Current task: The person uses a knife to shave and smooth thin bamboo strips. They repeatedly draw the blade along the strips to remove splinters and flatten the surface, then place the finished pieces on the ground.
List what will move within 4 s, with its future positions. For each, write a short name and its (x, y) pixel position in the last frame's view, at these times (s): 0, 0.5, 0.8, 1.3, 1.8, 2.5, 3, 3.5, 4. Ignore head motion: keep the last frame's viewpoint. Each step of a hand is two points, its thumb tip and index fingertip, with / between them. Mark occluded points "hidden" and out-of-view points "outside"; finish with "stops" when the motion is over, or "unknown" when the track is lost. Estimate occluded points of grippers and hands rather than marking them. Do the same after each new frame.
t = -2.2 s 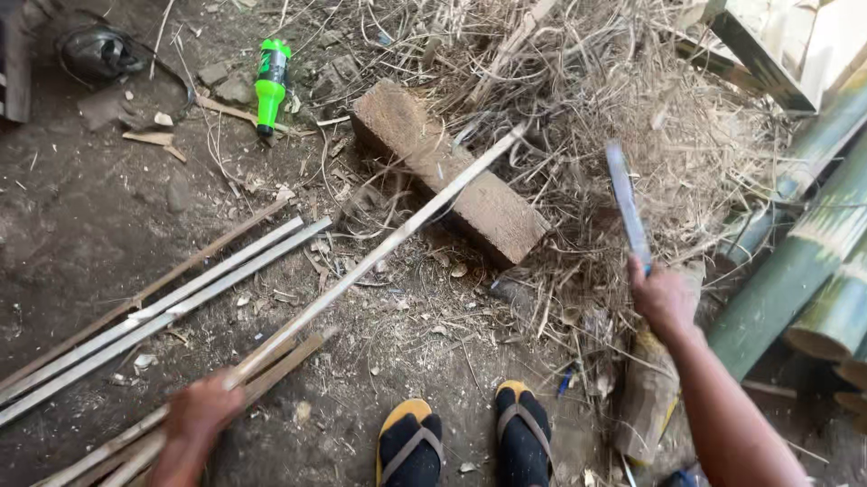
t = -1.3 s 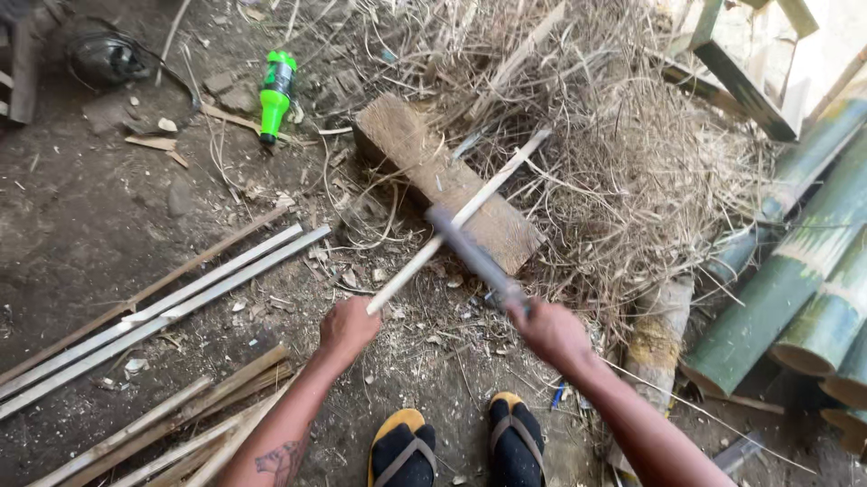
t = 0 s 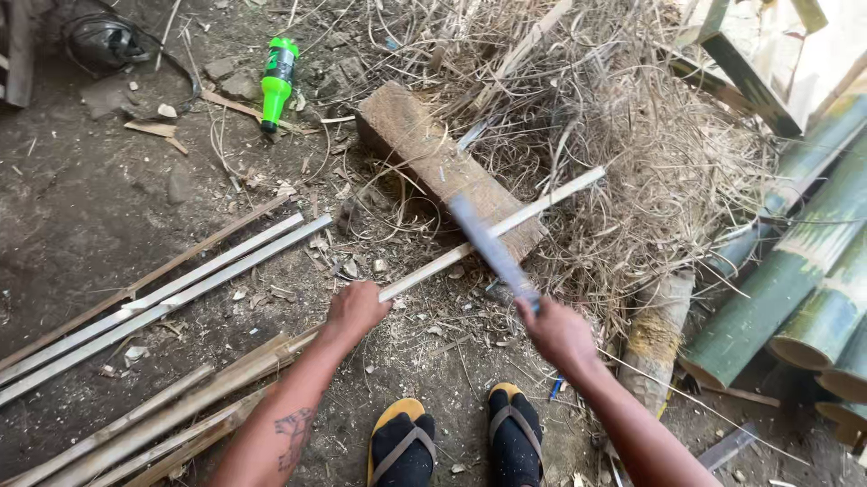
large knife with dark handle: (501, 260) (487, 267) (459, 303) (577, 259) (559, 276) (536, 249) (548, 239) (507, 254) (491, 254)
long pale bamboo strip: (339, 314) (300, 333) (296, 339) (425, 226) (430, 244) (521, 212) (522, 207) (511, 224) (500, 220)
left hand: (384, 304)/(374, 303) (340, 317)/(334, 314) (304, 340)/(302, 336) (423, 252)/(401, 242) (324, 313)/(319, 311) (409, 308)/(411, 306) (413, 301)/(413, 311) (391, 326)/(386, 329) (390, 328)/(385, 327)
right hand: (517, 304)/(535, 327) (504, 305)/(521, 313) (507, 316)/(527, 310) (567, 298)/(545, 313) (559, 302)/(536, 323) (538, 306)/(562, 317) (553, 284)/(570, 308) (533, 300)/(547, 315) (515, 299)/(530, 312)

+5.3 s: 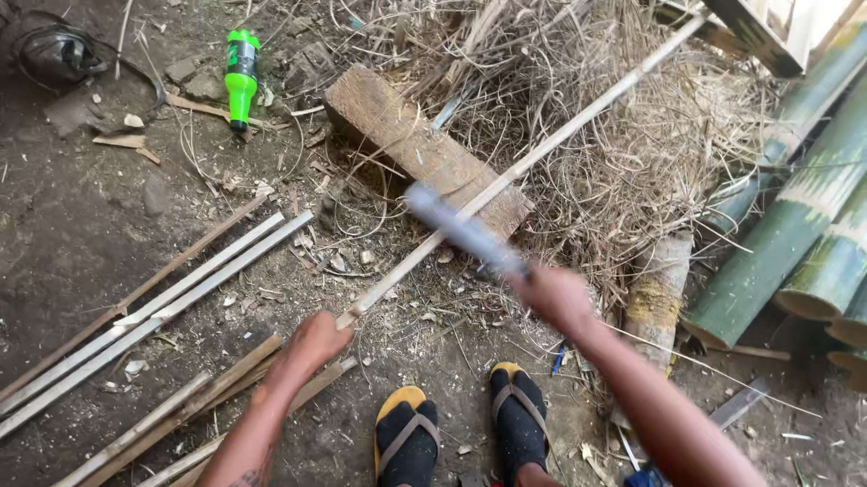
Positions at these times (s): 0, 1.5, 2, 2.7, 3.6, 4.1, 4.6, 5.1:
large knife with dark handle: (477, 241) (446, 271) (456, 279) (530, 220) (437, 297) (436, 298) (517, 229) (488, 252)
long pale bamboo strip: (474, 207) (467, 219) (466, 230) (442, 245) (418, 262) (430, 266) (435, 259) (425, 270)
left hand: (348, 334)/(341, 343) (382, 300)/(377, 310) (365, 315)/(361, 322) (365, 335)/(333, 309) (356, 314)/(348, 328) (378, 311)/(367, 330) (375, 315)/(367, 323) (376, 313)/(372, 330)
right hand: (511, 276)/(528, 279) (471, 324)/(491, 320) (490, 299)/(516, 301) (549, 251)/(569, 270) (483, 316)/(506, 317) (475, 330)/(493, 330) (540, 271)/(555, 294) (509, 289)/(535, 304)

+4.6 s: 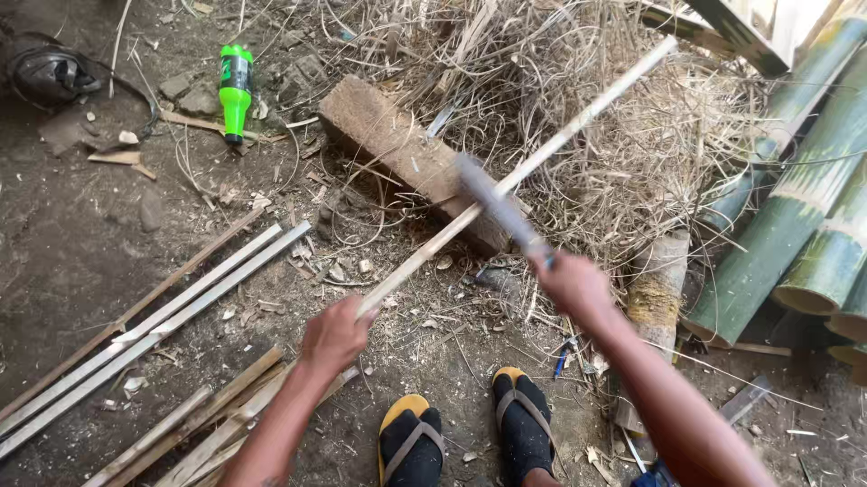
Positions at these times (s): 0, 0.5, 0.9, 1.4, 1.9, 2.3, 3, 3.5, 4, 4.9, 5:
large knife with dark handle: (509, 216) (481, 242) (539, 180) (439, 285) (446, 263) (443, 280) (515, 195) (518, 215) (435, 275) (431, 294) (464, 241)
long pale bamboo strip: (427, 252) (417, 263) (403, 259) (423, 250) (425, 238) (420, 252) (358, 268) (374, 265) (355, 287) (367, 297) (354, 296)
left hand: (368, 311)/(361, 320) (370, 309)/(367, 326) (323, 337)/(324, 352) (375, 297)/(374, 302) (374, 302)/(369, 300) (361, 312)/(363, 305) (276, 337)/(272, 338) (413, 252)/(411, 261) (360, 284)/(357, 289) (370, 289)/(364, 302) (361, 293)/(355, 305)
right hand: (534, 259)/(550, 281) (504, 278)/(531, 293) (555, 232)/(578, 247) (489, 316)/(516, 303) (471, 317)/(502, 309) (486, 318)/(515, 305) (539, 242)/(567, 242) (535, 269)/(561, 271) (477, 303)/(503, 282) (490, 321)/(510, 314) (502, 290)/(526, 293)

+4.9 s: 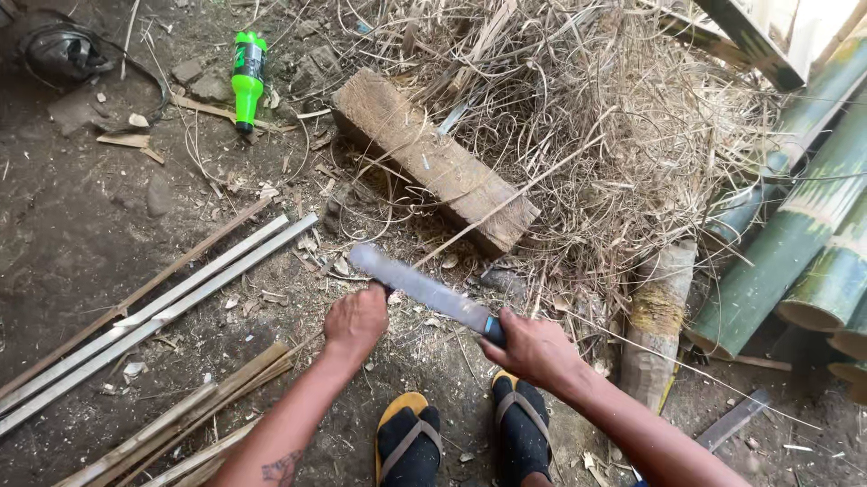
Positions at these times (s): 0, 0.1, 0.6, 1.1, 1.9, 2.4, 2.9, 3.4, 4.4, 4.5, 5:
large knife with dark handle: (438, 298) (474, 247) (477, 242) (458, 274) (442, 297) (545, 217) (450, 272) (591, 208) (558, 240) stops
long pale bamboo strip: (373, 296) (360, 295) (354, 295) (348, 299) (354, 303) (310, 325) (341, 314) (291, 337) (305, 282) (339, 233) (481, 139)
left hand: (377, 289)/(369, 301) (368, 292)/(360, 303) (361, 296)/(354, 307) (353, 305)/(343, 316) (375, 286)/(367, 298) (303, 325)/(297, 338) (365, 308)/(360, 318) (300, 340)/(296, 359) (365, 275)/(362, 268) (444, 270)/(444, 257) (447, 219)/(440, 227)
right hand: (495, 328)/(514, 323) (509, 298)/(532, 302) (499, 305)/(522, 307) (501, 326)/(522, 323) (493, 325)/(520, 318) (560, 270)/(578, 278) (483, 321)/(510, 316) (582, 257)/(598, 276) (521, 300)/(533, 305) (519, 307)/(522, 317) (448, 338)/(451, 306)

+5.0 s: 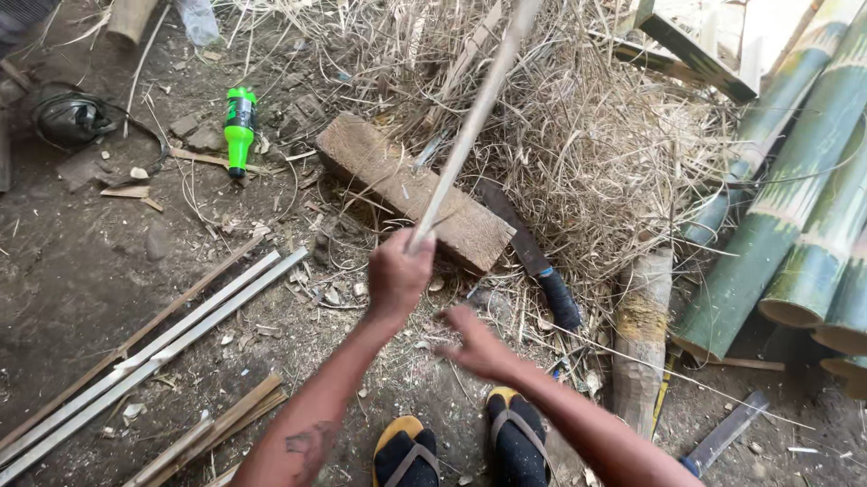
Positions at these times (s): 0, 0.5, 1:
large knife with dark handle: (528, 252) (523, 255) (521, 268)
long pale bamboo strip: (454, 162) (368, 277) (341, 302)
left hand: (427, 237)/(423, 245) (323, 319)/(299, 293) (360, 301)/(350, 288)
right hand: (438, 352)/(441, 321) (534, 313)/(546, 310) (546, 346)/(560, 307)

